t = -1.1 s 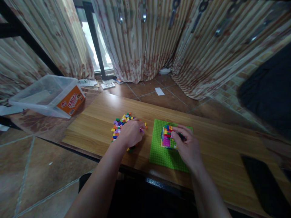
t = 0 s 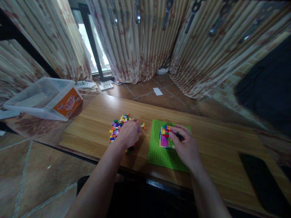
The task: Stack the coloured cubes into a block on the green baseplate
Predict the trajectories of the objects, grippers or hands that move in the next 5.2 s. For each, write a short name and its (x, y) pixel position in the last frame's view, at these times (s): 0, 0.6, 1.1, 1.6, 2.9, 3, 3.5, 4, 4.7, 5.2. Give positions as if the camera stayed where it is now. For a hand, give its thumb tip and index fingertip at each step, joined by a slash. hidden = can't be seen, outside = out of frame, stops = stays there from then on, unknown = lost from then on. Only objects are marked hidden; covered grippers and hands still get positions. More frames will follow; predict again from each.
light purple brick: (139, 130) (138, 129) (149, 131) (168, 134) (166, 138) (167, 138) hidden hidden hidden hidden
left hand: (138, 133)/(140, 133) (135, 131)/(140, 132) (144, 129)/(146, 128) (169, 135)/(168, 128) (165, 137)/(165, 135) (165, 137)/(165, 135) (165, 138)/(165, 135) (166, 137)/(166, 136) (165, 135)/(164, 135) (140, 127)/(144, 126)
right hand: (171, 132)/(169, 129) (171, 133)/(169, 129) (173, 132)/(171, 128) (166, 137)/(164, 133) (167, 138)/(163, 134) (166, 138)/(162, 134) (166, 138)/(165, 133) (171, 134)/(173, 128) (170, 134)/(172, 127) (172, 133)/(173, 128)

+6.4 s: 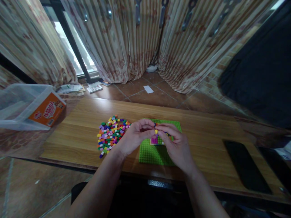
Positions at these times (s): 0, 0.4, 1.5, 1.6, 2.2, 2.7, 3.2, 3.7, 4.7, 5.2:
orange brick: hidden hidden hidden hidden (133, 128) (137, 129) (153, 135) (154, 137) (154, 135) (154, 134)
left hand: (158, 132)/(156, 129) (153, 129)/(153, 129) (151, 135)/(153, 136) (152, 135)/(153, 137) (131, 129)/(134, 127) (141, 130)/(143, 131) (157, 138)/(156, 144) (150, 138)/(148, 143) (153, 136)/(152, 141) (127, 129)/(132, 129)
right hand: (158, 132)/(154, 129) (165, 131)/(164, 131) (159, 136)/(162, 131) (158, 135)/(162, 131) (164, 131)/(165, 128) (166, 129)/(166, 128) (155, 139)/(151, 136) (153, 137)/(153, 138) (153, 137)/(153, 140) (156, 136)/(155, 137)

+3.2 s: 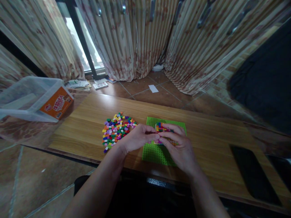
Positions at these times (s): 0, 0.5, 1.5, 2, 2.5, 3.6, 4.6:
left hand: (162, 138)/(161, 144) (155, 137)/(153, 142) (158, 136)/(156, 140) (132, 126)/(136, 127) (132, 127)/(135, 128) (138, 129)/(137, 129) (158, 136)/(160, 133)

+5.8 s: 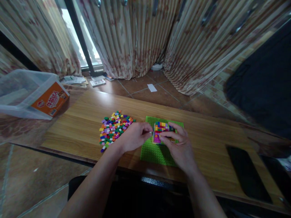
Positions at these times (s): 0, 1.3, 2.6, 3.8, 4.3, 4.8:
white brick: (151, 133) (151, 133) (162, 137) hidden hidden hidden
left hand: (149, 135)/(152, 138) (150, 135)/(153, 139) (153, 133)/(154, 135) (159, 135)/(156, 131) (130, 128)/(132, 128) (140, 127)/(142, 131)
right hand: (160, 136)/(159, 135) (161, 134)/(162, 131) (164, 138)/(162, 140) (162, 135)/(162, 139) (165, 133)/(164, 136) (168, 132)/(166, 133)

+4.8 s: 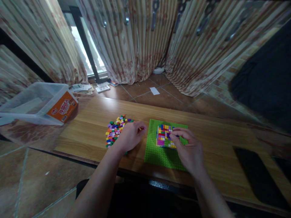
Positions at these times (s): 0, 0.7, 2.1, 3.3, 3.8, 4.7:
pink brick: (140, 131) (167, 136) hidden hidden hidden hidden
left hand: (144, 130)/(146, 134) (166, 139)/(171, 129) (143, 129)/(147, 133) (166, 142)/(165, 140) (163, 138)/(164, 142) (161, 139)/(158, 145)
right hand: (171, 135)/(170, 135) (168, 138)/(165, 138) (165, 139)/(171, 136) (162, 142)/(160, 140) (162, 142)/(160, 141) (160, 139)/(161, 139)

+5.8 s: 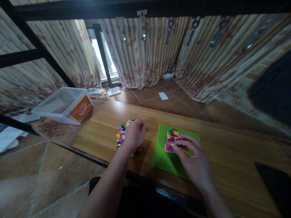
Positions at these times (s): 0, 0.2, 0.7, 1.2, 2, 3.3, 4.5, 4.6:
left hand: (144, 126)/(146, 126) (131, 122)/(133, 121) (117, 119)/(121, 119) (110, 130)/(114, 134) unknown
right hand: (175, 145)/(175, 144) (179, 142)/(177, 141) (141, 123)/(144, 120) (139, 134)/(139, 131) (140, 156)/(138, 151) (197, 151)/(195, 149) (180, 144)/(177, 145) (182, 144)/(179, 144)

